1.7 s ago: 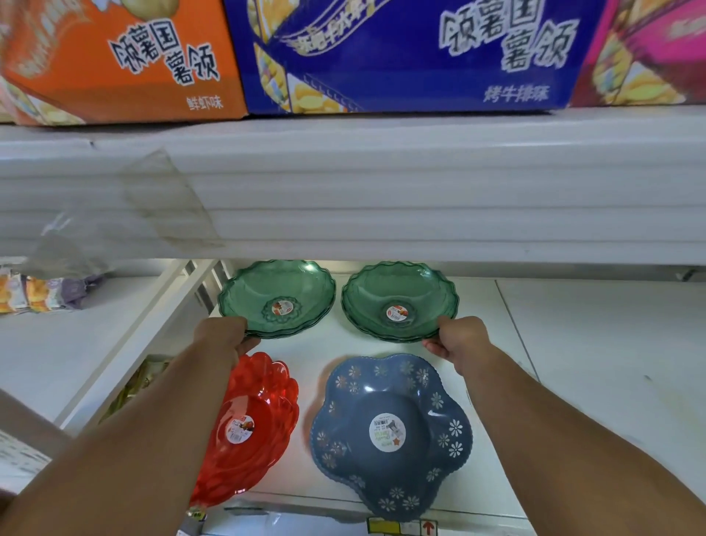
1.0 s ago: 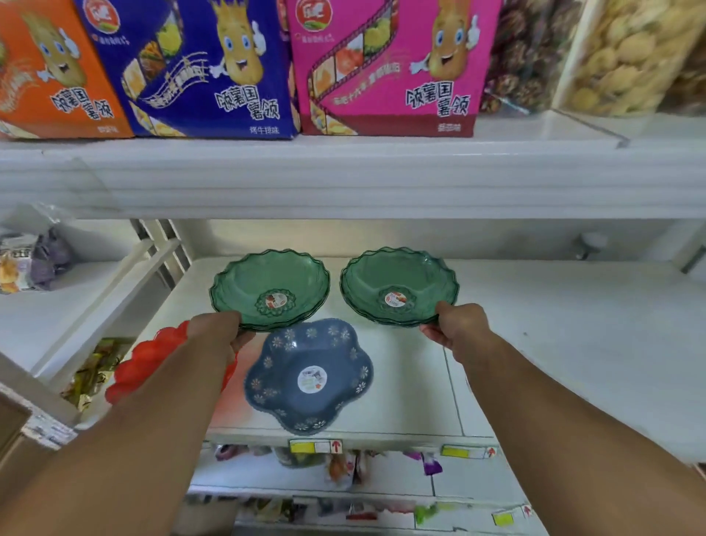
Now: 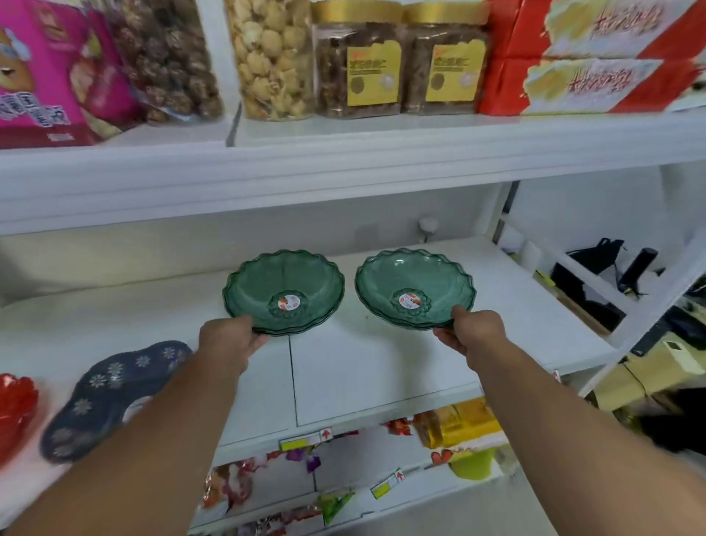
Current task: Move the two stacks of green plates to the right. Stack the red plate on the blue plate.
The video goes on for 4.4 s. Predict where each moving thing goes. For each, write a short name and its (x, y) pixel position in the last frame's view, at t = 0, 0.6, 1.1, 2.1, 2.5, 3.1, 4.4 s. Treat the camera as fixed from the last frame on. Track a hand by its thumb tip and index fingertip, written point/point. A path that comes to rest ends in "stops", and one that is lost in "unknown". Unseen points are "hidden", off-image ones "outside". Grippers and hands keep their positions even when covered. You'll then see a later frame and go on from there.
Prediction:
stack of green scalloped plates: (284, 292) (354, 288) (372, 287) (370, 274) stops
stack of green scalloped plates: (415, 288) (483, 276) (490, 271) (476, 255) stops
left hand: (259, 321)/(257, 323) (341, 314)/(340, 312) (365, 308)/(364, 308) (373, 294)/(371, 293) (374, 289)/(374, 287) (375, 289)/(368, 294) (365, 401)/(329, 386)
right hand: (454, 311)/(448, 322) (518, 298)/(511, 307) (521, 292)/(517, 299) (503, 270)/(499, 278) (499, 270)/(496, 277) (501, 268)/(500, 280) (417, 360)/(403, 332)

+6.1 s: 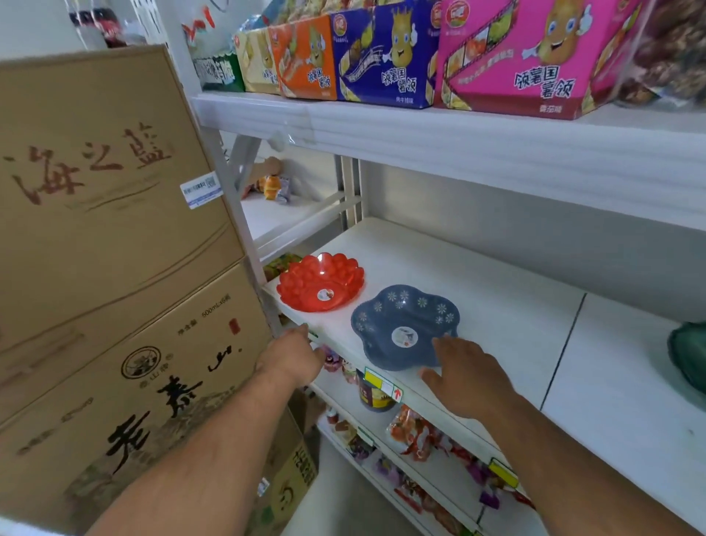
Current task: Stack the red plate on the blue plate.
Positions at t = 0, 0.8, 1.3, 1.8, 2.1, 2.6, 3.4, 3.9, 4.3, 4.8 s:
red scalloped plate: (321, 282) (321, 282) (324, 278) (327, 274) (363, 273) (395, 316) (397, 324) (417, 322) (494, 346) (640, 434)
blue flower-patterned plate: (405, 327) (405, 327) (409, 332) (412, 336) (411, 340) (391, 365) (389, 373) (402, 374) (468, 401) (590, 495)
left hand: (323, 345)/(309, 328) (290, 293)/(285, 292) unknown
right hand: (422, 366)/(436, 338) (428, 339)/(438, 333) unknown

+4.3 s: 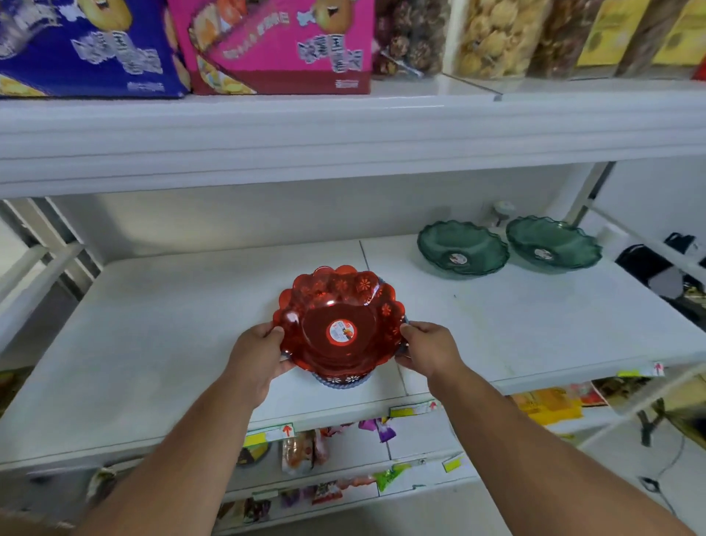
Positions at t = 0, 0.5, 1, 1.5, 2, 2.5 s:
red scalloped plate: (340, 322) (450, 317) (501, 325) (523, 326) (520, 323) (517, 320)
blue flower-patterned plate: (341, 380) (469, 372) (523, 384) (551, 379) (547, 372) (543, 366)
left hand: (279, 331)/(291, 326) (401, 327)/(413, 324) (451, 335)/(461, 329) (479, 337)/(487, 332) (483, 334)/(485, 330) (481, 325)/(459, 329)
right hand: (402, 329)/(395, 332) (520, 320)/(513, 325) (577, 334)/(568, 338) (596, 329)/(591, 331) (582, 323)/(579, 323) (585, 311)/(577, 320)

